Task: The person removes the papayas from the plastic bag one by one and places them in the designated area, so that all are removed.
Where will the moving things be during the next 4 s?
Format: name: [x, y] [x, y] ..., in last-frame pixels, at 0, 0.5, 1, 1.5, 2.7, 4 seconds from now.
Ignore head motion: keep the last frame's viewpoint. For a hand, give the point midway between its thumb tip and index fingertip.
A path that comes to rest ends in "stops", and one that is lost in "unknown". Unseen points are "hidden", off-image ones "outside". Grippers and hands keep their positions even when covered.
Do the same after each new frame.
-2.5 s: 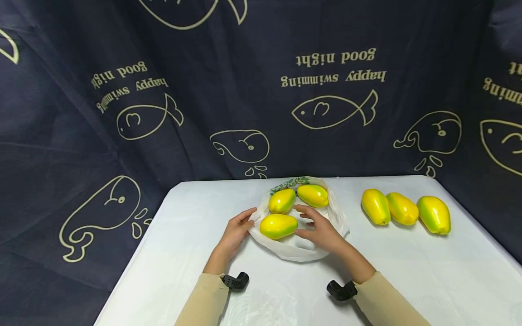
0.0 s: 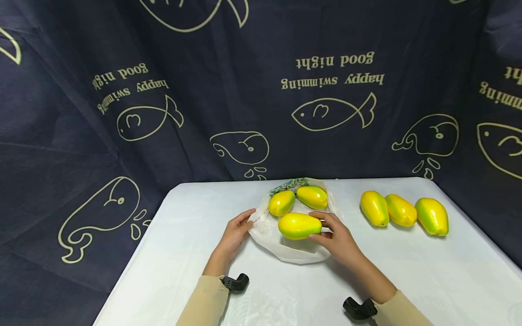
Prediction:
yellow-green papaya: [299, 226] [323, 226] [343, 227] [368, 229] [400, 236] [402, 236]
right hand: [311, 226] [334, 227] [356, 227] [382, 229] [415, 235] [416, 236]

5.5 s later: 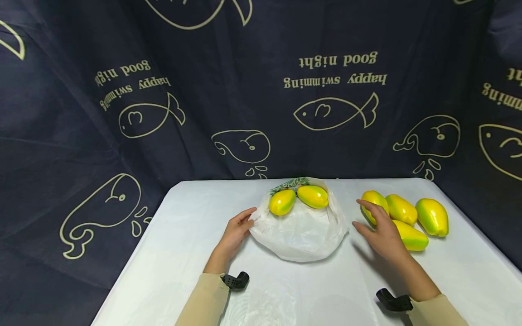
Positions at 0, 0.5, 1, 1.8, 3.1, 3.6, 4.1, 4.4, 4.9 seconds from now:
yellow-green papaya: [282, 203] [282, 203] [282, 203] [282, 201] [284, 200] [284, 199] [281, 195] [274, 190] [259, 186]
left hand: [255, 216] [256, 214] [258, 208] [280, 194] [284, 201] [285, 199] [280, 194] [272, 189] [254, 185]
right hand: [357, 212] [342, 209] [338, 212] [337, 217] stops

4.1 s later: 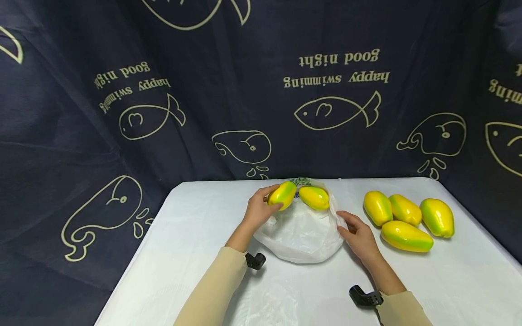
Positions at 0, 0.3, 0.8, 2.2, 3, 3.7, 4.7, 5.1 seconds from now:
yellow-green papaya: [282, 196] [275, 191] [259, 187] [233, 199] stops
left hand: [281, 195] [273, 189] [254, 186] [228, 200] [229, 201] [227, 197] [292, 187] [309, 190]

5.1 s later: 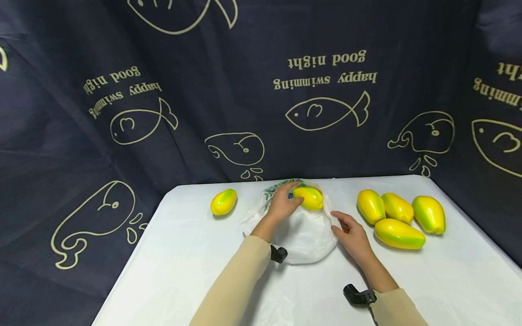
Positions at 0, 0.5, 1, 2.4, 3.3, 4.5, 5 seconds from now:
yellow-green papaya: [308, 198] [310, 199] [311, 198] [306, 198] [277, 203] [229, 220] [228, 225]
left hand: [302, 191] [311, 194] [313, 196] [307, 196] [277, 202] [228, 219] [226, 223]

